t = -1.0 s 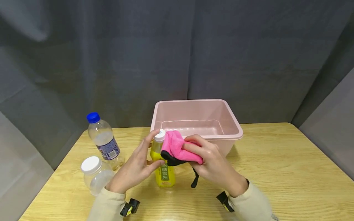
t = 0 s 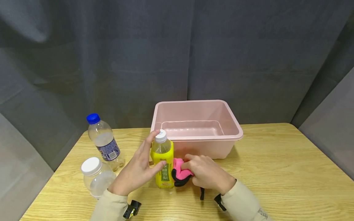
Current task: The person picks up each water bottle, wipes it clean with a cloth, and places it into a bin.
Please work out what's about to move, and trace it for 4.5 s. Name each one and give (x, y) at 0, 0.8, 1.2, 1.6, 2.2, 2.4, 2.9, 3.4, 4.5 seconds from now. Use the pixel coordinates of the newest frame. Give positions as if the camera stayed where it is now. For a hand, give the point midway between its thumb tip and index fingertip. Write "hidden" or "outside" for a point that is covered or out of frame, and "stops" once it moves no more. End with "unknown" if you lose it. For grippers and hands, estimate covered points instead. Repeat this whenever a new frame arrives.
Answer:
pink cloth with black trim: (181, 172) (185, 150) (186, 150) (196, 139) (194, 131) (179, 146) (180, 147) (181, 179) (180, 142)
right hand: (194, 173) (193, 148) (197, 147) (208, 137) (202, 135) (192, 149) (192, 151) (193, 178) (189, 147)

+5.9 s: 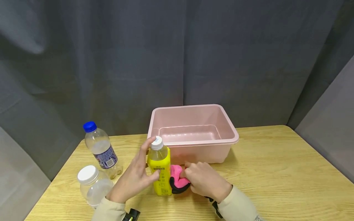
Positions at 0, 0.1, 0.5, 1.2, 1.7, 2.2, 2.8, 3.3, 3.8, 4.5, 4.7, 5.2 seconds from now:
pink cloth with black trim: (179, 178) (179, 187) (180, 183) (179, 154) (178, 159) (179, 183) (179, 183) (180, 155) (177, 154) (178, 161) (179, 172) (179, 183)
right hand: (194, 179) (195, 184) (194, 178) (189, 153) (188, 158) (191, 180) (192, 181) (189, 154) (186, 155) (189, 163) (190, 173) (191, 180)

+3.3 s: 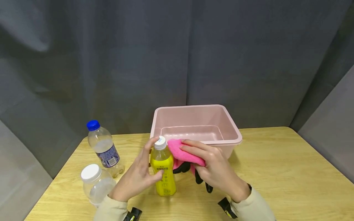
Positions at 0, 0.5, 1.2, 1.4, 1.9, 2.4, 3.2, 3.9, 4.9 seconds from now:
pink cloth with black trim: (183, 155) (180, 154) (181, 161) (181, 172) (181, 183) (182, 153) (180, 156) (181, 181) (180, 155)
right hand: (192, 154) (189, 155) (192, 163) (192, 174) (194, 180) (191, 154) (190, 157) (192, 180) (191, 156)

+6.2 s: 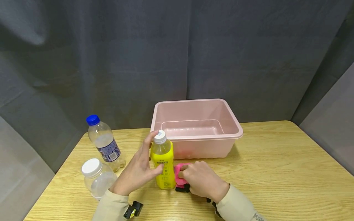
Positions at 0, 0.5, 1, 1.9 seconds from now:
pink cloth with black trim: (181, 176) (192, 172) (196, 170) hidden
right hand: (195, 178) (204, 167) (208, 164) unknown

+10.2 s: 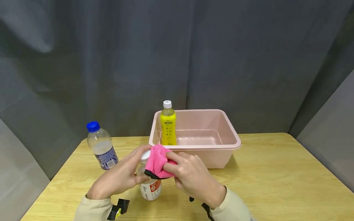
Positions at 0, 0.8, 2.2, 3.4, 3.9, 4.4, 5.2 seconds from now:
pink cloth with black trim: (160, 163) (165, 193) (163, 165) (166, 190) (164, 164) (163, 166) (166, 193)
clear bottle with white cap and red-white label: (149, 181) (150, 175) (149, 179) (149, 174) (149, 178) (149, 177) (149, 174)
right hand: (178, 168) (181, 192) (174, 164) (179, 183) (176, 160) (176, 168) (181, 189)

